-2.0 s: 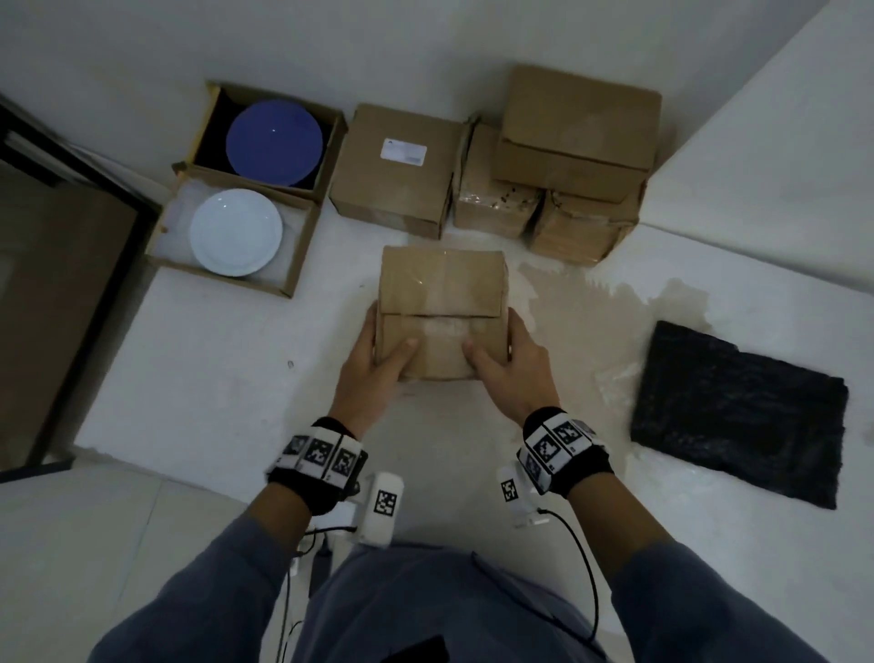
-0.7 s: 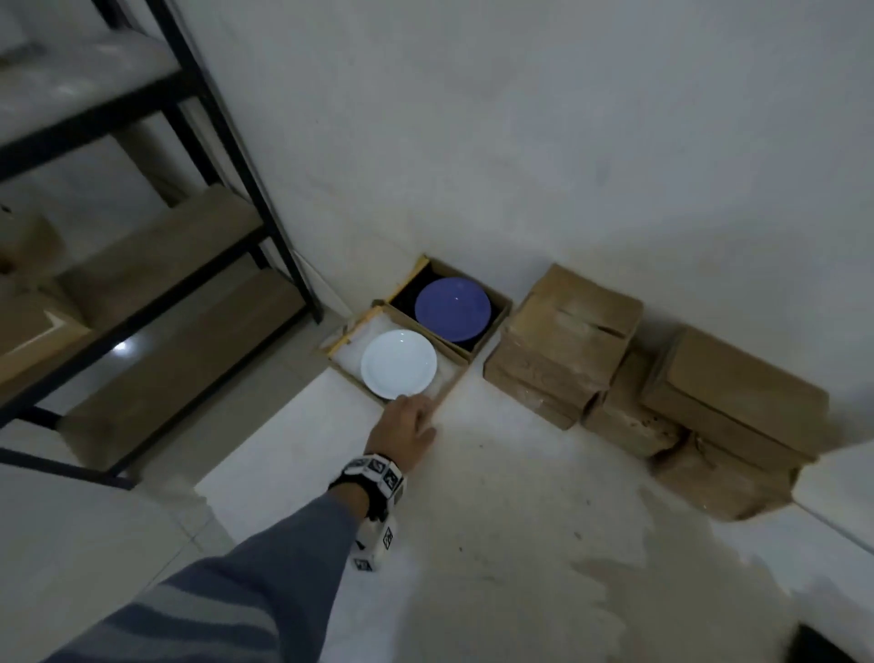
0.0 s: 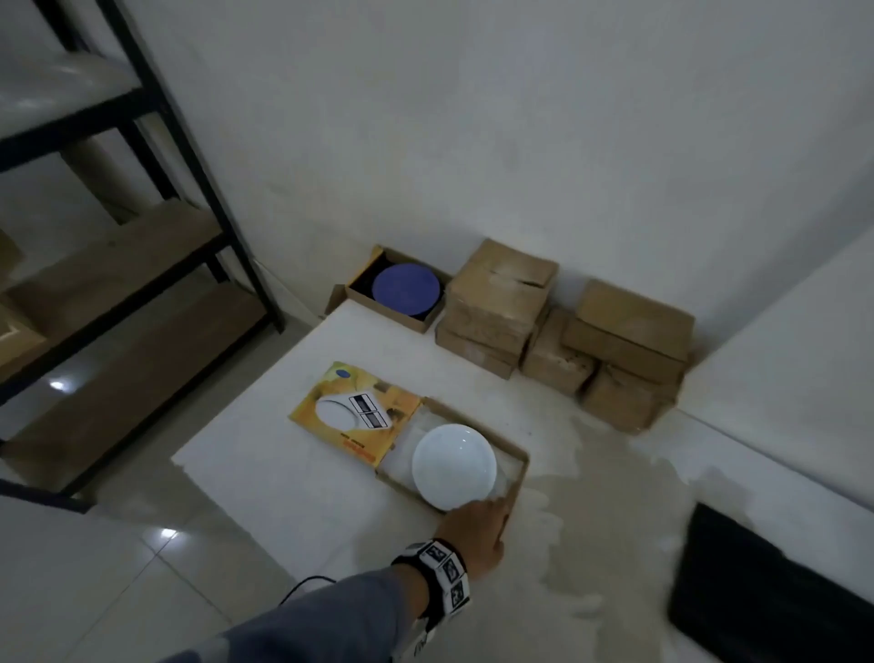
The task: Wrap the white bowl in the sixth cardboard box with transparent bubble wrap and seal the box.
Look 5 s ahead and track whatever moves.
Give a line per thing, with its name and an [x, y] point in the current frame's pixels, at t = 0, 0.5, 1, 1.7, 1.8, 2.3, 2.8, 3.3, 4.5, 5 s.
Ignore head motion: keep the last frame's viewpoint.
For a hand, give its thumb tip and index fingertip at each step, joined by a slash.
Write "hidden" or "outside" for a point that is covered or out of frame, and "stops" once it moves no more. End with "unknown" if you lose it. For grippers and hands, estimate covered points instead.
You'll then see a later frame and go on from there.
transparent bubble wrap sheet: hidden hidden hidden [750, 647] [750, 647] [743, 530] [753, 536] [711, 487] [842, 482] [812, 530]
black bubble wrap sheet: [776, 599] [776, 599] [727, 613] [811, 660] [820, 658] [816, 651] outside stops

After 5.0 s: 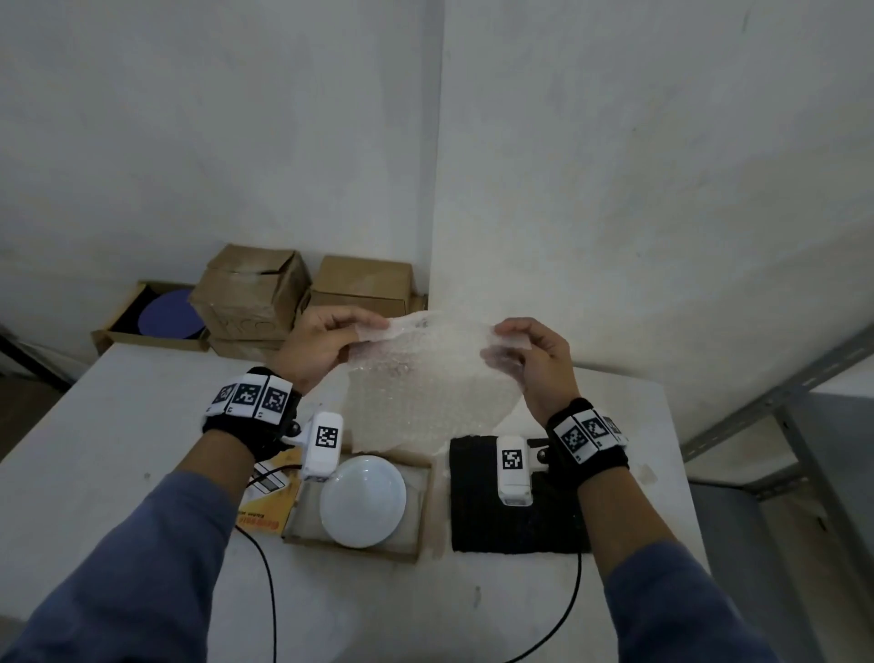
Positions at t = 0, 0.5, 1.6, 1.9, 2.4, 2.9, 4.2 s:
transparent bubble wrap sheet: [430, 379] [432, 394] [395, 446] [363, 486] [365, 492] [369, 491] [366, 501]
left hand: [371, 334]/[387, 329] [373, 349]/[368, 313] [337, 443]/[325, 422] [292, 502]/[315, 487] [294, 497]/[302, 479] [309, 533]/[330, 463] [327, 541]/[348, 467]
right hand: [504, 344]/[496, 333] [496, 348]/[510, 331] [350, 489]/[345, 480] [340, 507]/[349, 500] [381, 531]/[388, 476] [376, 537]/[396, 472] [362, 542]/[395, 460]

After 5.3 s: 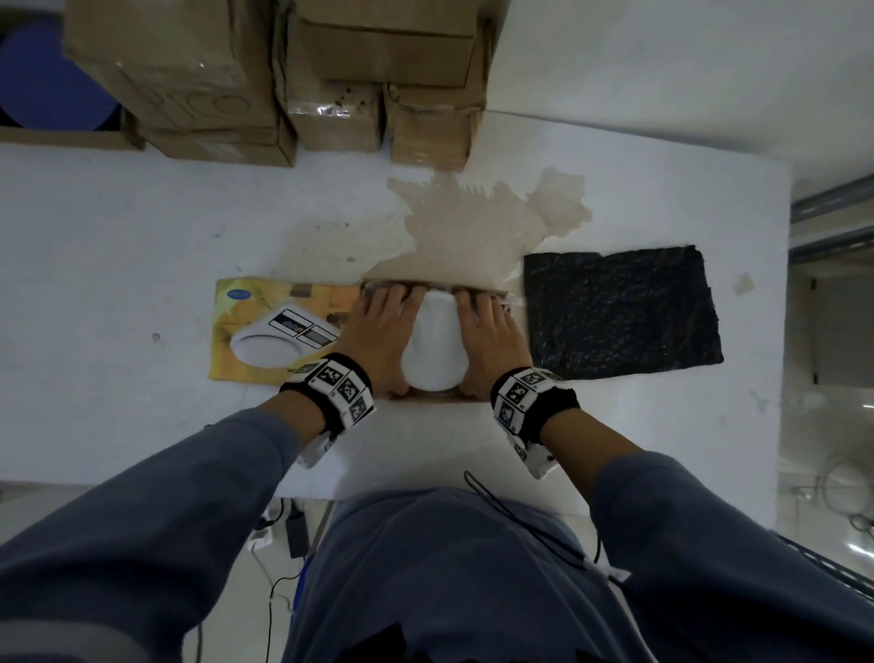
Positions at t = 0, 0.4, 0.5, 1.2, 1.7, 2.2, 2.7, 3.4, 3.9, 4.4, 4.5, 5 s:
left hand: [413, 385]/[417, 294] [401, 388]/[407, 309] [401, 387]/[407, 308] [378, 392]/[402, 308] [378, 392]/[402, 306] [396, 392]/[398, 314] [378, 387]/[403, 301] [376, 389]/[400, 301] [395, 393]/[389, 299] [431, 391]/[434, 299] [427, 394]/[435, 296] [427, 395]/[439, 290]
right hand: [457, 377]/[464, 299] [468, 384]/[470, 312] [470, 379]/[471, 310] [477, 369]/[469, 304] [462, 386]/[462, 296] [461, 380]/[461, 300] [463, 380]/[458, 298] [476, 381]/[464, 301] [464, 384]/[481, 304] [453, 387]/[457, 300] [454, 386]/[458, 299] [455, 393]/[459, 297]

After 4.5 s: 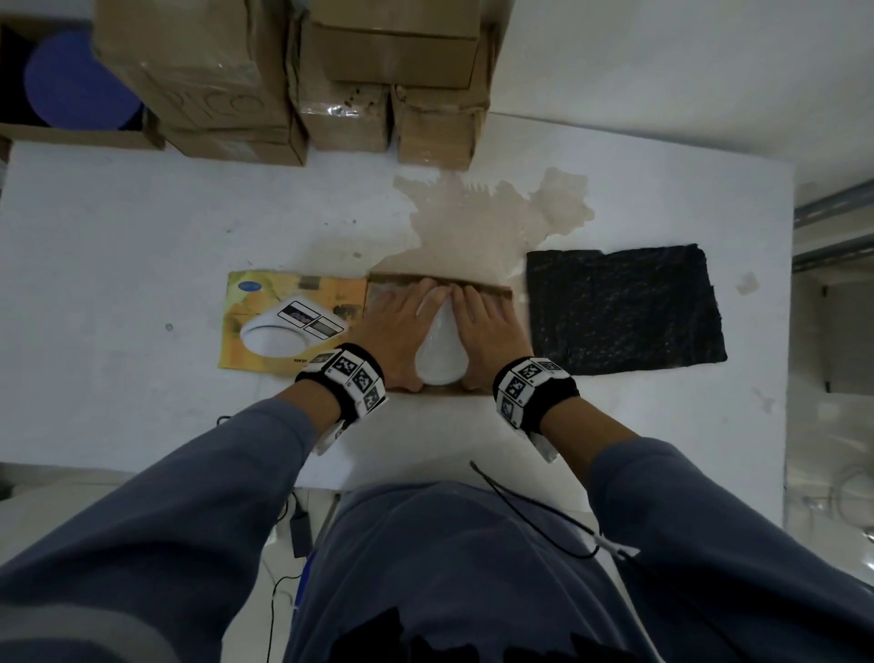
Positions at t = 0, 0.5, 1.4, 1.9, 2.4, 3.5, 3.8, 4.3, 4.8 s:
flat cardboard box with yellow inner lid: [438, 335] [438, 335] [438, 335] [437, 335] [464, 352] [454, 335] [450, 334] [434, 326] [422, 321]
left hand: [429, 386]/[439, 289] [430, 387]/[442, 283] [393, 337]/[375, 303] [289, 344]/[250, 371] [419, 365]/[417, 318] [421, 405]/[453, 289] [396, 399]/[422, 272] [381, 394]/[390, 263] [420, 391]/[450, 273]
right hand: [456, 379]/[461, 293] [458, 386]/[462, 291] [450, 387]/[459, 291] [447, 351]/[461, 298] [436, 366]/[464, 275] [527, 337]/[528, 346] [527, 337]/[526, 344] [515, 328]/[514, 334] [496, 323]/[499, 332]

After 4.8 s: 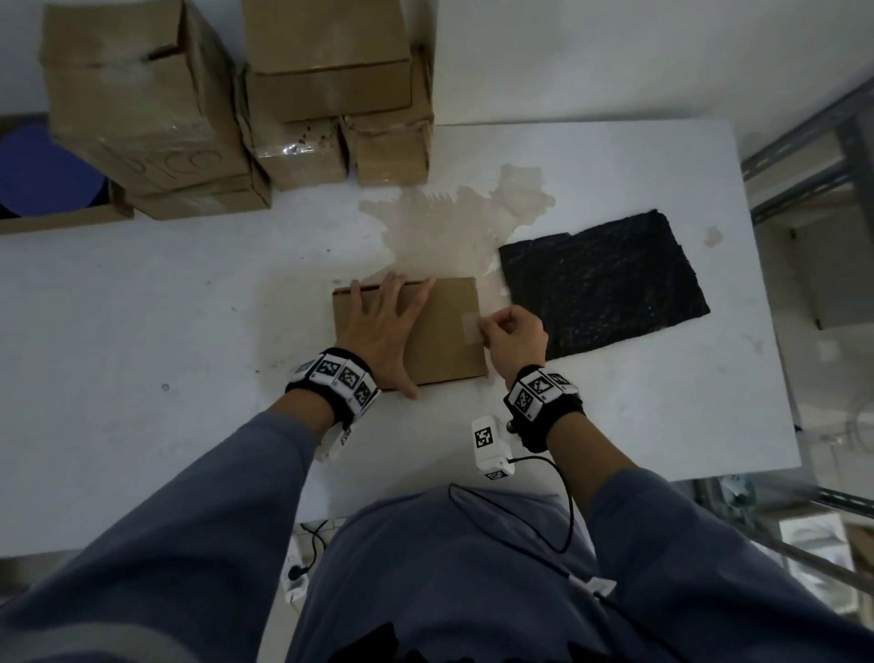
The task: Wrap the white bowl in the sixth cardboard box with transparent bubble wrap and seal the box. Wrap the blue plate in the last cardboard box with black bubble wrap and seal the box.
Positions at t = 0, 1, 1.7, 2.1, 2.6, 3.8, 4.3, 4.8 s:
flat cardboard box with yellow inner lid: [411, 332] [407, 334] [408, 333] [406, 331] [407, 333] [360, 243] [359, 226] [359, 228]
left hand: [422, 400]/[428, 280] [421, 397]/[415, 298] [420, 397]/[416, 297] [417, 397]/[417, 297] [420, 398]/[417, 298] [329, 298]/[326, 254] [326, 279]/[335, 268] unknown
right hand: [481, 319]/[486, 328] [484, 319]/[482, 321] [489, 319]/[485, 317] [469, 312]/[464, 336] [456, 324]/[471, 324] [393, 297]/[395, 244] [425, 272]/[412, 261] unknown

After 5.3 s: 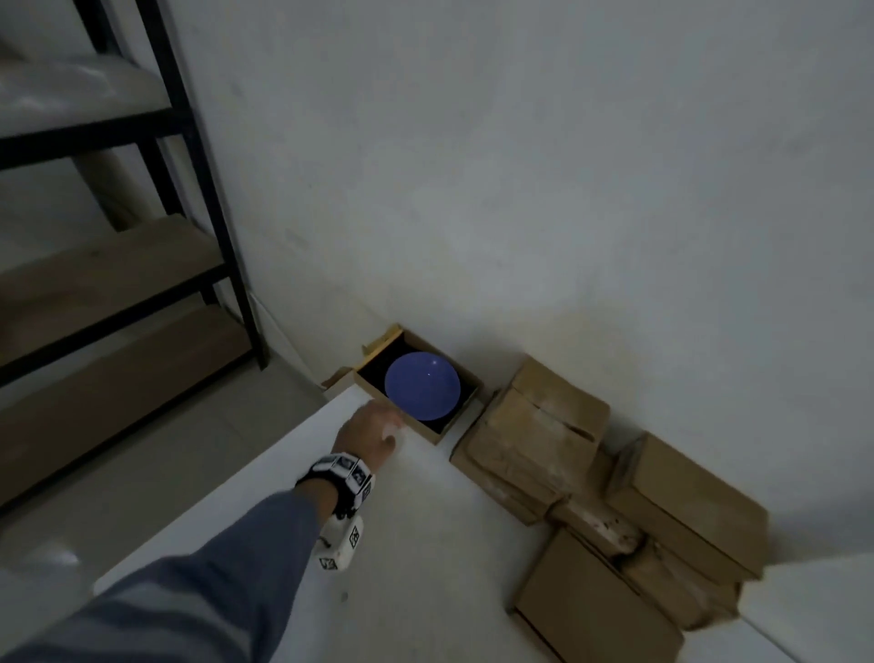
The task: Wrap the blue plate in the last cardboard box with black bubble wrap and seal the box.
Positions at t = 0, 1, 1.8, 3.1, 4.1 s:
black-lined cardboard box with yellow lid: [417, 383] hidden hidden outside outside
blue plate: [422, 385] hidden hidden outside hidden

